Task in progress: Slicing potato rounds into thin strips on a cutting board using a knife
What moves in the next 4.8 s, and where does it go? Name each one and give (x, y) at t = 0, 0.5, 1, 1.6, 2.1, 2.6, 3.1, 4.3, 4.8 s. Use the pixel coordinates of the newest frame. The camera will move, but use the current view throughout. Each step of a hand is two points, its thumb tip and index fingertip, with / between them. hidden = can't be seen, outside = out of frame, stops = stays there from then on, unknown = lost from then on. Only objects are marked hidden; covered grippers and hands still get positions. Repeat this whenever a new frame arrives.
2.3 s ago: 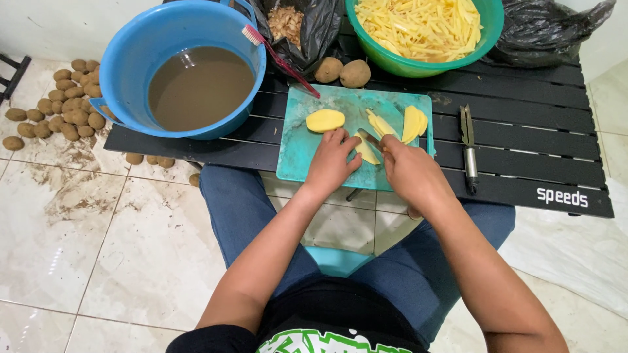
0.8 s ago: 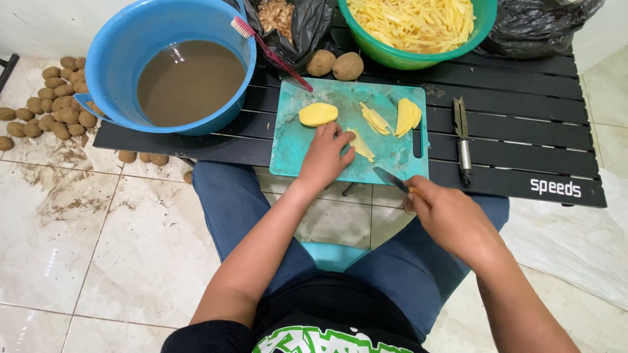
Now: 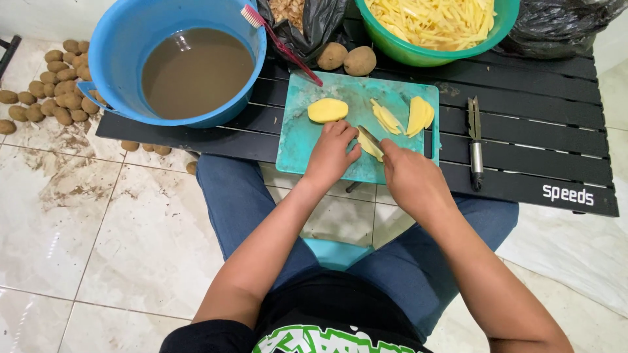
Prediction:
knife with orange handle: (379, 143) (401, 178) (377, 142) (398, 181) (376, 146) (379, 156) (404, 178) (405, 153) (420, 116)
thin potato slice: (369, 145) (368, 143) (368, 146) (368, 144) (368, 147) (367, 142) (368, 143) (370, 141) (381, 115)
left hand: (357, 148)/(355, 139) (357, 148)/(354, 141) (358, 149)/(355, 141) (358, 149)/(355, 142) (359, 148)/(355, 141) (358, 148)/(355, 141) (355, 142)/(356, 138) (350, 139)/(350, 118) (352, 137)/(349, 117)
right hand: (387, 159)/(381, 155) (413, 192)/(408, 184) (385, 155)/(380, 152) (410, 198)/(406, 186) (385, 158)/(379, 152) (389, 175)/(384, 168) (414, 193)/(406, 179) (415, 153)/(406, 146) (430, 121)/(421, 109)

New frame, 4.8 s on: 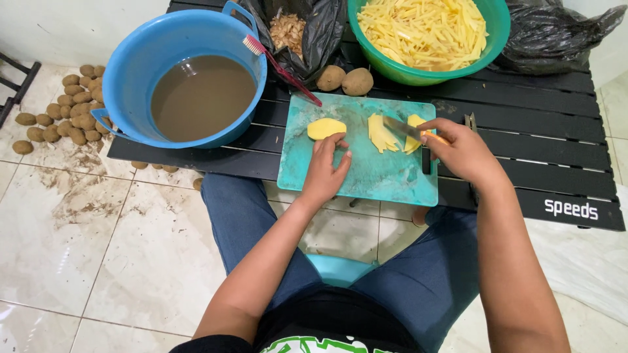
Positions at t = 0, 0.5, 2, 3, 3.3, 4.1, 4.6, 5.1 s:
knife with orange handle: (416, 133) (476, 127) (441, 172) (387, 175) (381, 157) (377, 153) (403, 187) (373, 147)
half-moon potato slice: (413, 136) (413, 136) (412, 123) (349, 165) (357, 161) (363, 156) stops
left hand: (350, 155)/(346, 136) (381, 154)/(375, 149) (418, 109)/(402, 110) (347, 178)/(339, 155) (359, 177)/(351, 155) (369, 173)/(356, 153) (363, 171)/(355, 153) (362, 170)/(355, 155)
right hand: (426, 139)/(418, 127) (479, 142)/(486, 146) (446, 187)/(445, 185) (395, 191)/(396, 177) (387, 169)/(383, 155) (388, 163)/(377, 156) (410, 200)/(402, 187) (382, 156)/(378, 152)

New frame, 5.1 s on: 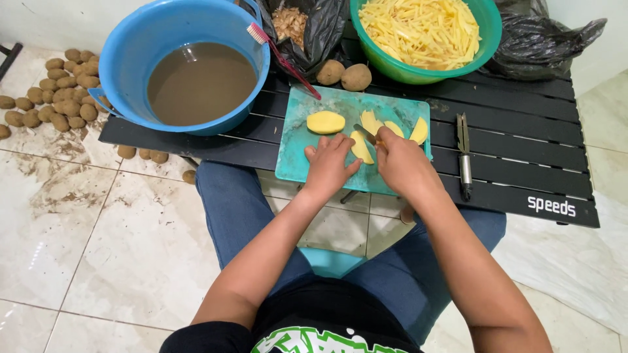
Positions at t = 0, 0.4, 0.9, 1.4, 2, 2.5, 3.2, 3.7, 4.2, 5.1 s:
knife with orange handle: (372, 138) (376, 157) (404, 190) (370, 138) (387, 178) (374, 142) (373, 154) (391, 167) (368, 148) (367, 144)
right hand: (381, 147)/(376, 143) (386, 171)/(381, 162) (412, 201)/(407, 190) (378, 147)/(373, 138) (397, 192)/(389, 181) (383, 151)/(379, 144) (382, 168)/(378, 160) (398, 179)/(392, 168) (376, 159)/(370, 155) (373, 155)/(370, 147)

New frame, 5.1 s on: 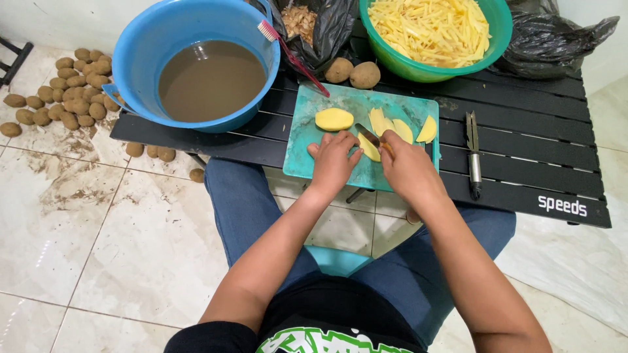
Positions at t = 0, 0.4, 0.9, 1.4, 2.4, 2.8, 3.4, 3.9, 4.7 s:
knife with orange handle: (376, 141) (380, 155) (410, 180) (379, 150) (392, 174) (426, 161) (408, 163) (435, 164) (476, 179)
half-moon potato slice: (369, 148) (368, 144) (368, 144) (368, 146) (368, 144) (369, 144) (373, 150) (381, 111) hidden
left hand: (360, 153)/(357, 148) (359, 153)/(357, 149) (360, 152)/(357, 149) (358, 153)/(356, 149) (358, 152)/(356, 150) (358, 149)/(357, 145) (367, 146)/(358, 136) (392, 113)/(390, 114) (398, 143)/(403, 128)
right hand: (383, 152)/(379, 144) (390, 169)/(385, 165) (421, 189)/(412, 177) (385, 164)/(381, 156) (400, 187)/(398, 174) (436, 160)/(431, 162) (417, 163)/(410, 156) (450, 170)/(442, 160) (489, 190)/(481, 178)

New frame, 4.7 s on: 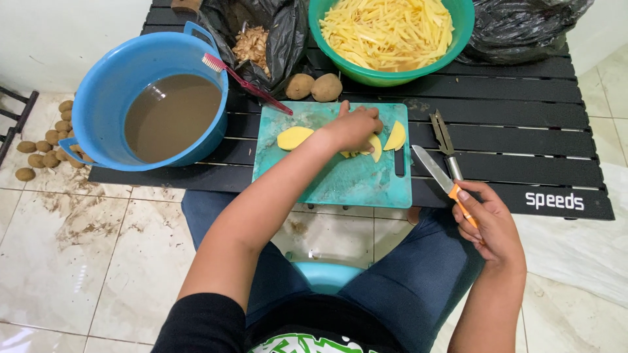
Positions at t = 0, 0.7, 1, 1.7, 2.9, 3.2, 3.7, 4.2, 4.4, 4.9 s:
knife with orange handle: (447, 184) (360, 172) (366, 158) (348, 154) (370, 177) (342, 157) (360, 196) (340, 159) (341, 162) (345, 173)
half-moon potato slice: (375, 147) (356, 117) (345, 168) (337, 163) stops
left hand: (370, 152)/(374, 135) (352, 120)/(350, 115) (335, 170)/(333, 170) (330, 172)/(329, 164) (329, 167)/(328, 162) (329, 165)/(327, 161) stops
right hand: (461, 195)/(453, 182) (367, 182)/(363, 169) (371, 169)/(369, 157) (353, 166)/(348, 155) (376, 192)/(374, 178) (348, 169)/(346, 160) (371, 211)/(367, 201) (350, 170)/(347, 159) (348, 173)/(346, 163) (352, 185)/(350, 178)

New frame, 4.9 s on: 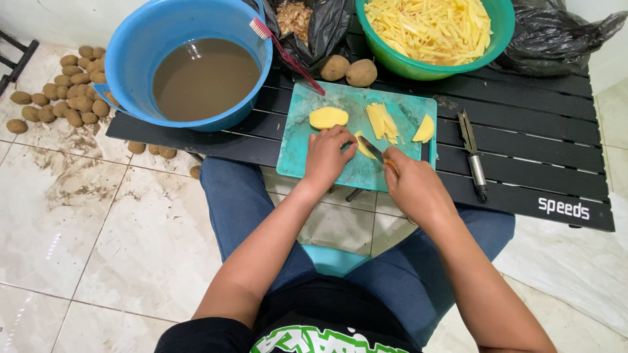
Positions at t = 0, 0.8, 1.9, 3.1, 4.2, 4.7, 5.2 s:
knife with orange handle: (381, 156) (375, 145) (379, 152) (398, 161) (447, 138) (421, 149) (431, 149)
half-moon potato slice: (364, 147) (365, 148) (366, 148) (363, 144) (396, 78) hidden hidden
left hand: (356, 145)/(354, 146) (356, 146)/(352, 146) (355, 148)/(351, 147) (353, 143)/(357, 142) (385, 78)/(383, 89) (457, 22)/(421, 21) (414, 53)/(429, 64)
right hand: (388, 168)/(383, 162) (380, 157)/(377, 147) (385, 164)/(381, 156) (406, 163)/(401, 155) (448, 153)/(453, 139) (426, 165)/(426, 153) (434, 167)/(438, 153)

